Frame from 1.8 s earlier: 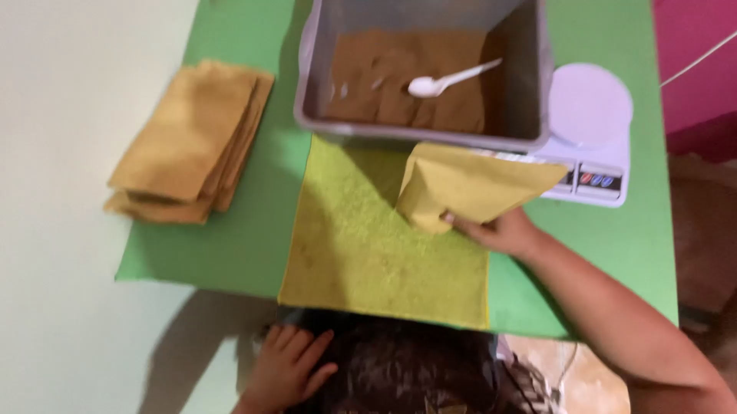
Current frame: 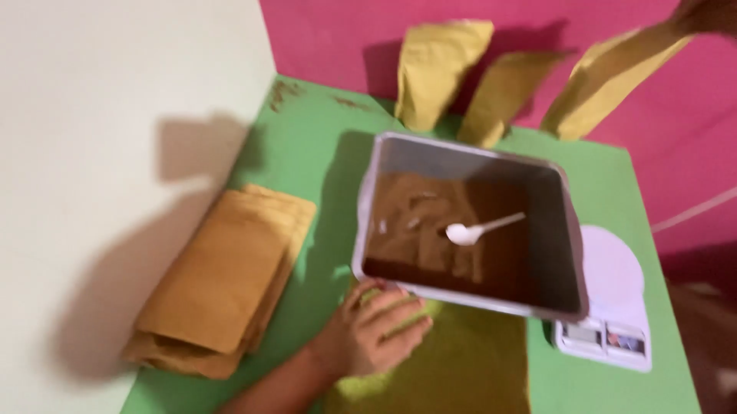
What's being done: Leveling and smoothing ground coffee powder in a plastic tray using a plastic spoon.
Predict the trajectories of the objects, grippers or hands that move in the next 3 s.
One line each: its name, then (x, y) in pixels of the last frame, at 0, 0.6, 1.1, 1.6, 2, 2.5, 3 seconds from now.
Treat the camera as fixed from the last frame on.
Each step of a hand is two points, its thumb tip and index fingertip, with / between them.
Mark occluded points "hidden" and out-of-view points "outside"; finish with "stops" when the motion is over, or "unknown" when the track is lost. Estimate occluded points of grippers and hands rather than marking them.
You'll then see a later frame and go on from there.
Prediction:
gray plastic tray of coffee powder: (470, 225) (470, 225) (476, 218) (454, 349) stops
white plastic spoon: (479, 229) (479, 229) (479, 229) (479, 229) (465, 346) (474, 349) (448, 296)
left hand: (420, 331)/(428, 323) (421, 329)/(436, 320) (391, 277)/(405, 267) outside (516, 268)/(477, 230) (503, 259)/(439, 253) (482, 231)/(439, 231)

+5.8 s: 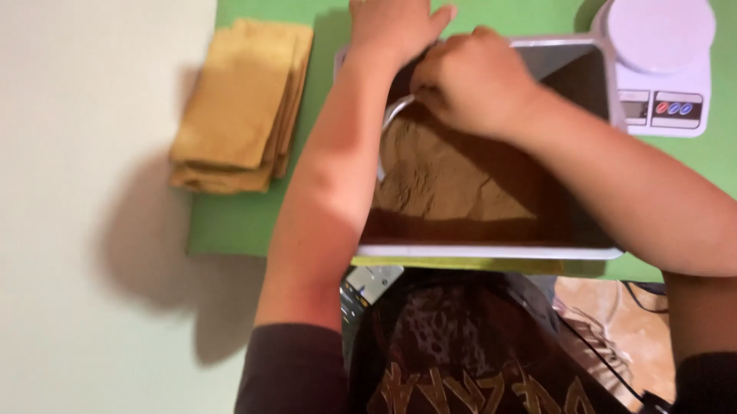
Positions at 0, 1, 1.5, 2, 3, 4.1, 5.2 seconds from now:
gray plastic tray of coffee powder: (474, 149) (464, 162) (447, 163) (445, 164) (444, 169) (446, 166) (465, 159)
white plastic spoon: (397, 107) (464, 102) hidden hidden hidden hidden (468, 110)
left hand: (452, 8)/(420, 21) (498, 37)/(496, 52) (448, 141)/(447, 141) (468, 142)/(455, 152) (469, 169)/(472, 165) (462, 161)/(463, 160) (433, 128)/(431, 132)
right hand: (428, 93)/(424, 96) (496, 65)/(489, 75) (501, 74)/(491, 87) (489, 89)/(485, 93) (489, 88)/(474, 87) (482, 86)/(470, 85) (479, 93)/(470, 86)

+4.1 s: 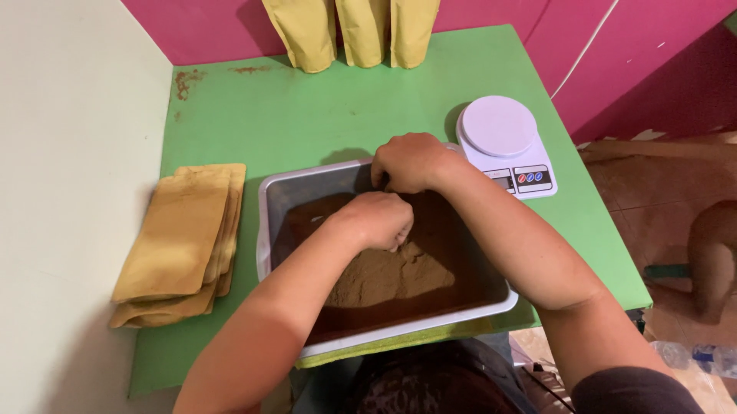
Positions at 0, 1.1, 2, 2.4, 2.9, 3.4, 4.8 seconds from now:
gray plastic tray of coffee powder: (382, 251) (390, 245) (391, 246) (391, 243) (394, 244) (396, 244) (391, 242)
white plastic spoon: hidden (382, 208) (360, 204) (371, 207) stops
left hand: (391, 245)/(391, 245) (360, 225)/(360, 227) (334, 208)/(339, 197) (342, 211)/(341, 207) (342, 226)/(336, 219) (330, 208)/(337, 225) (324, 261)/(326, 258)

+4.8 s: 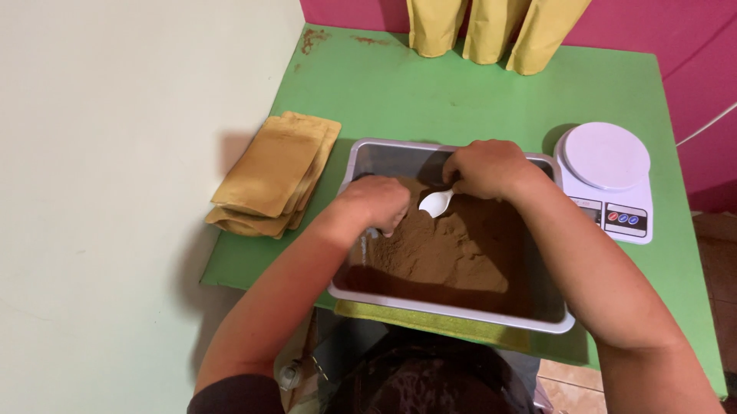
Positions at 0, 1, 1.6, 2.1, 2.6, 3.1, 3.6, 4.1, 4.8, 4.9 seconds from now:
white plastic spoon: (443, 199) (441, 200) (441, 200) (444, 200) (450, 196) hidden hidden hidden (485, 199) (477, 196)
left hand: (384, 231)/(388, 228) (373, 260)/(373, 250) (384, 262)/(377, 262) (429, 249)/(419, 249) (450, 223)/(439, 227) (454, 228)/(442, 231) (458, 237)/(452, 237) (444, 227)/(428, 227) (439, 175)/(438, 172) (441, 176)/(440, 174)
right hand: (457, 189)/(450, 185) (454, 188)/(446, 181) (455, 188)/(447, 182) (456, 191)/(447, 181) (455, 192)/(448, 183) (455, 188)/(444, 180) (457, 186)/(445, 180) (460, 186)/(448, 176) (505, 183)/(508, 194) (501, 180)/(505, 192)

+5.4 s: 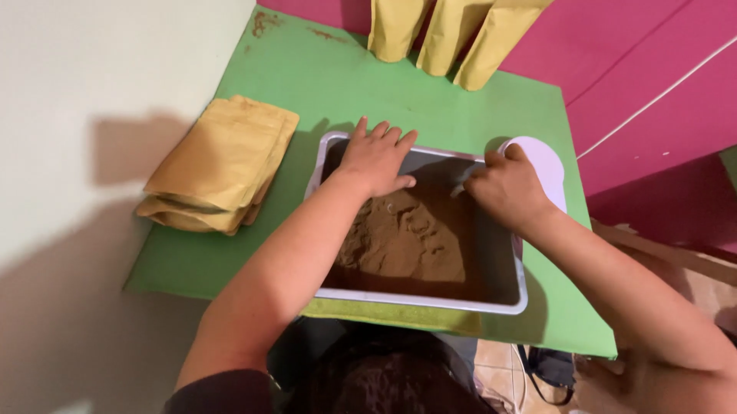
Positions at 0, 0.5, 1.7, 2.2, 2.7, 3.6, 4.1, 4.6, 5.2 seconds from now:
white plastic spoon: (459, 190) (465, 200) hidden (464, 247) (461, 243) (463, 217) (483, 194) (469, 220) (475, 233)
left hand: (412, 183)/(414, 134) (424, 173)/(410, 142) (414, 151)/(416, 153) (415, 157)/(418, 150) (417, 159)/(417, 146) (421, 163)/(416, 149) stops
right hand: (480, 182)/(481, 191) (482, 185)/(481, 194) (468, 255)/(472, 258) (473, 244)/(465, 248) (471, 239)/(465, 246) (466, 200)/(463, 207) (474, 196)/(475, 208) (477, 215)/(476, 221) (478, 222)/(470, 224)

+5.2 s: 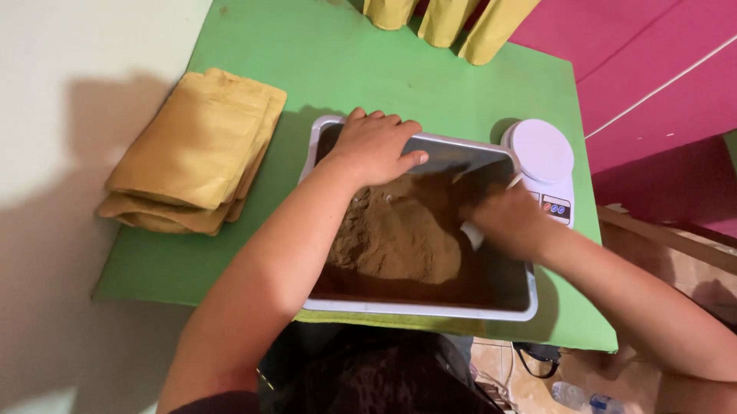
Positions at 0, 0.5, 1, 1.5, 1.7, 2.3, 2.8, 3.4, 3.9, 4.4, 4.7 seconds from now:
white plastic spoon: (478, 229) (470, 201) (475, 239) (470, 210) (471, 241) (476, 220) (453, 217) (449, 216) (359, 194) (407, 180) (422, 191)
left hand: (424, 155)/(416, 134) (424, 156)/(417, 136) (423, 157)/(415, 135) (422, 157)/(414, 136) (423, 156)/(416, 136) (423, 156)/(417, 134) (423, 159)/(414, 135) (422, 157)/(414, 134) (417, 97)/(408, 75) (423, 94)/(423, 82) (419, 104)/(428, 97)
right hand: (482, 217)/(473, 219) (486, 192)/(474, 191) (466, 266)/(472, 267) (488, 206)/(480, 206) (457, 268)/(467, 263) (467, 228)/(461, 239) (465, 214)/(467, 214) (460, 217)/(455, 217) (382, 186)/(381, 191) (436, 176)/(437, 193) (455, 189)/(457, 201)

